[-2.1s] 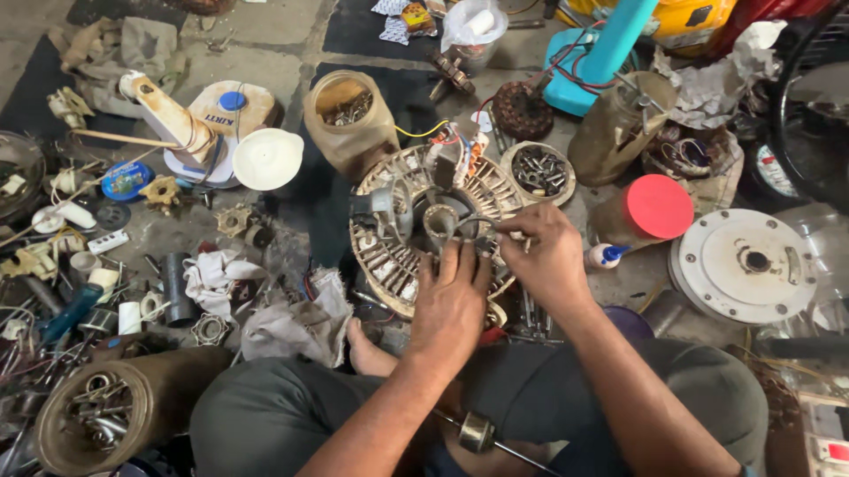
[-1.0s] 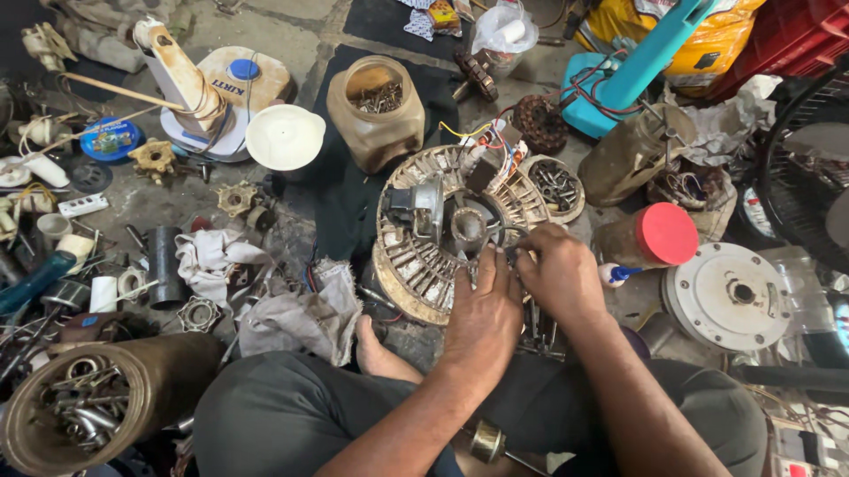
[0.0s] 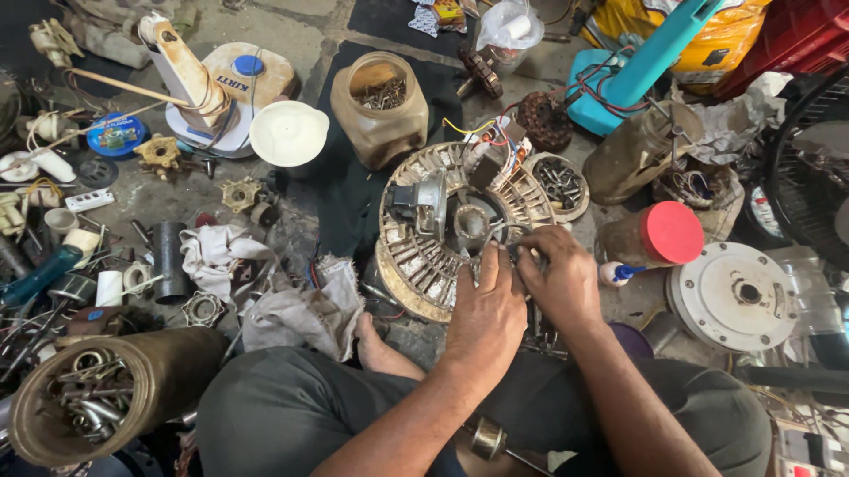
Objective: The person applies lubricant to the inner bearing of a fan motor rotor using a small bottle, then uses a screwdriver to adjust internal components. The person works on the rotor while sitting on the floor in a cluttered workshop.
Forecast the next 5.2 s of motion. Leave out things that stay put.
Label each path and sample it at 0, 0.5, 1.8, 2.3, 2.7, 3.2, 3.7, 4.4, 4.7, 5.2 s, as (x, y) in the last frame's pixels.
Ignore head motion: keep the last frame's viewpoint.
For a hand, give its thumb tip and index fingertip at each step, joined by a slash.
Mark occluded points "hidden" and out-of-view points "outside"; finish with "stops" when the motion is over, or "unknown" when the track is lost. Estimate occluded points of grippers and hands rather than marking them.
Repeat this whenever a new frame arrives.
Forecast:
grey metal motor end cover: (512, 250) (510, 250) (540, 238) (527, 229) (505, 236) (518, 246) (511, 244) stops
left hand: (514, 305)/(510, 268) (513, 303)/(507, 261) (542, 289)/(549, 254) (529, 275)/(528, 251) (494, 299)/(509, 263) (501, 299)/(500, 269) (518, 298)/(518, 263) (509, 294)/(510, 263) stops
right hand: (522, 252)/(524, 242) (520, 251)/(525, 241) (546, 239)/(554, 236) (536, 242)/(539, 230) (517, 245)/(517, 241) (540, 254)/(552, 246) (605, 449)/(567, 426) (567, 231)/(593, 189) (555, 232)/(575, 185) (543, 229)/(550, 185)

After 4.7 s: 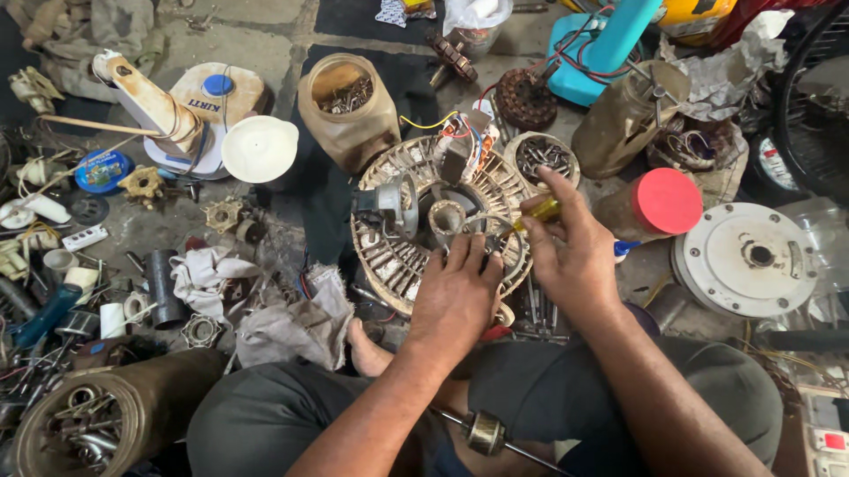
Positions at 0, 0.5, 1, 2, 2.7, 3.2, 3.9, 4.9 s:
right hand: (531, 223)/(545, 172) (516, 222)/(518, 175) (509, 226)/(512, 170) (508, 222)/(515, 188) (523, 216)/(532, 173) (495, 241)/(501, 189) (523, 214)/(530, 182) (510, 218)/(510, 177)

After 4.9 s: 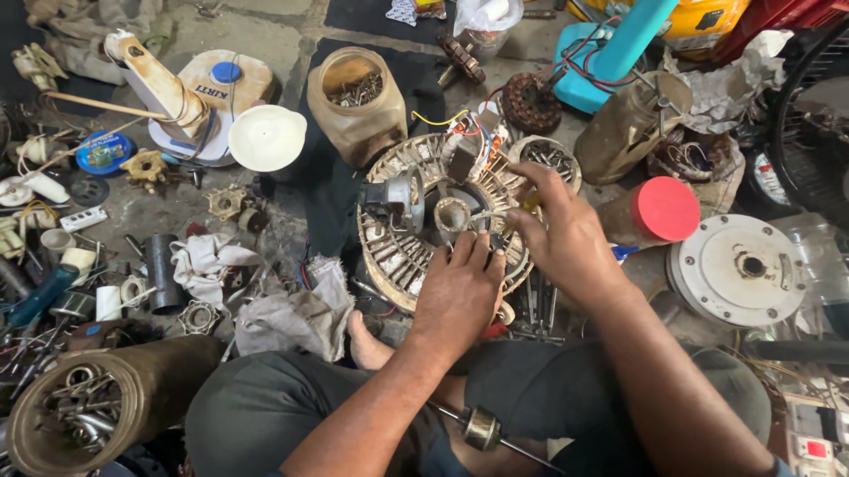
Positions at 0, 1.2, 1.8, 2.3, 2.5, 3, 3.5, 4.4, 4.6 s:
grey metal motor end cover: (488, 240) (485, 249) (500, 255) (499, 259) (505, 261) stops
yellow-handled screwdriver: (531, 204) (532, 241) (552, 253) (543, 251) (546, 254) (535, 266) (540, 258) (553, 258) (551, 257)
left hand: (495, 283)/(494, 252) (470, 262)/(455, 238) (486, 273)/(472, 258) (492, 281)/(470, 251) (495, 284)/(469, 247) (497, 276)/(477, 234) (498, 277)/(479, 225) (498, 279)/(487, 233) (501, 280)/(485, 230)
right hand: (517, 214)/(519, 173) (536, 246)/(559, 241) (537, 265)/(542, 244) (569, 272)/(552, 253) (566, 274)/(553, 256) (537, 281)/(532, 256) (542, 261)/(539, 248) (547, 249)/(553, 270) (547, 265)/(555, 252)

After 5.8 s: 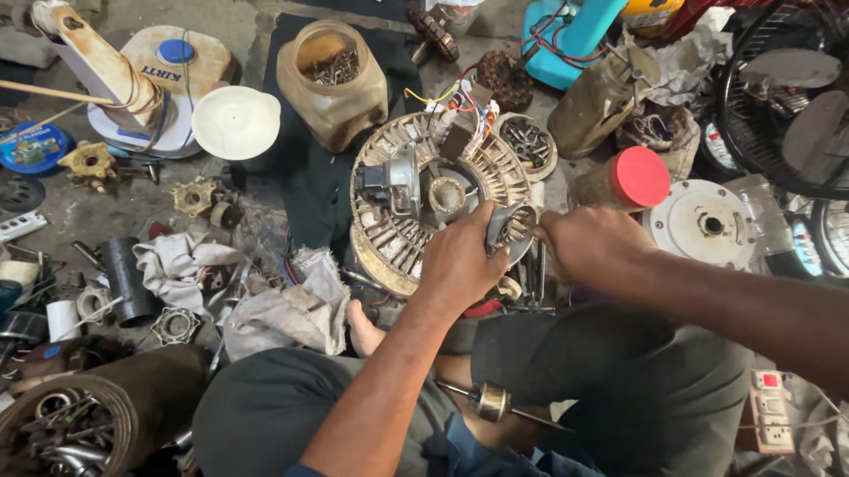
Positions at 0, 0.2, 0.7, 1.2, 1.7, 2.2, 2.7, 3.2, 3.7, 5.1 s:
grey metal motor end cover: (512, 232) (510, 230) (495, 201) (505, 208) (516, 223) (534, 232) (530, 229) (531, 230) (522, 227) (518, 218)
yellow-handled screwdriver: (544, 231) (546, 238) (570, 270) (545, 255) (543, 262) (559, 278) (568, 288) (566, 291) (564, 289) (566, 281)
left hand: (505, 253)/(487, 202) (506, 253)/(487, 200) (492, 236)/(500, 218) (504, 243)/(508, 220) (519, 255)/(517, 226) (532, 268)/(531, 208) (525, 269)/(524, 210) (520, 267)/(524, 205) (518, 266)/(518, 207) (512, 257)/(514, 207)
right hand: (551, 241)/(563, 237) (537, 218)/(536, 249) (568, 283)/(559, 246) (545, 269)/(535, 235) (551, 254)/(543, 243) (558, 267)/(558, 261) (551, 258)/(539, 270) (546, 265)/(542, 262) (541, 265)/(533, 264) (544, 249)/(535, 255)

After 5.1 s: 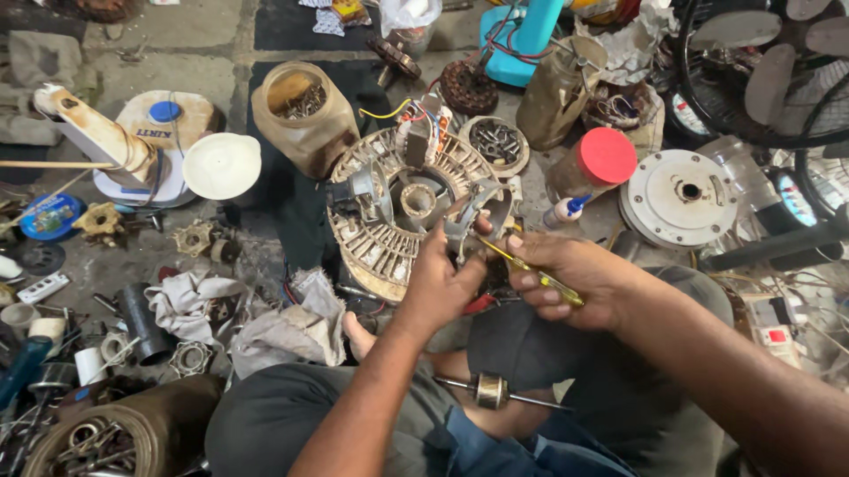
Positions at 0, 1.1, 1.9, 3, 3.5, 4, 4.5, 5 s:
grey metal motor end cover: (479, 220) (468, 220) (474, 236) (471, 218) (467, 220) (470, 225) stops
yellow-handled screwdriver: (533, 272) (509, 231) (517, 234) (495, 250) (494, 251) (491, 247) (505, 245) (517, 260)
left hand: (480, 258)/(474, 211) (473, 252)/(471, 228) (475, 264)/(477, 234) (471, 253)/(474, 239) (472, 252)/(474, 237) (477, 255)/(470, 218) (481, 254)/(471, 210) (480, 256)/(462, 204)
right hand: (507, 245)/(502, 252) (508, 245)/(499, 222) (511, 250)/(502, 226) (512, 272)/(503, 246) (514, 280)/(487, 246) (500, 261)/(497, 244) (517, 265)/(489, 239) (499, 249)/(496, 245)

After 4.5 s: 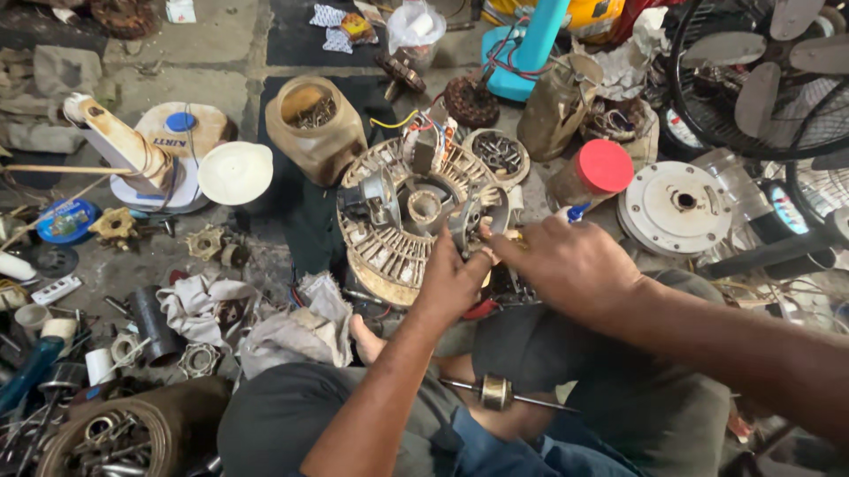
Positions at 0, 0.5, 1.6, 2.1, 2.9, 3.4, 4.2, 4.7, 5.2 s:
grey metal motor end cover: (479, 223) (474, 224) (476, 229) (484, 223) (485, 222) (485, 221) (490, 229) (497, 230) (512, 229)
yellow-handled screwdriver: (515, 240) (528, 255) (508, 247) (515, 207) (510, 206) (510, 205) (545, 240) (466, 290) (399, 333)
left hand: (490, 251)/(480, 209) (490, 252)/(471, 201) (487, 254)/(473, 206) (487, 246)/(483, 225) (491, 251)/(487, 229) (490, 252)/(485, 222) (486, 250)/(479, 202) (484, 262)/(473, 203) (310, 335)/(307, 320)
right hand: (526, 259)/(499, 234) (508, 244)/(505, 241) (501, 249)/(489, 231) (527, 231)/(513, 204) (534, 235)/(502, 204) (538, 236)/(506, 209) (550, 219)/(530, 230) (559, 271)/(512, 267) (549, 243)/(520, 249)

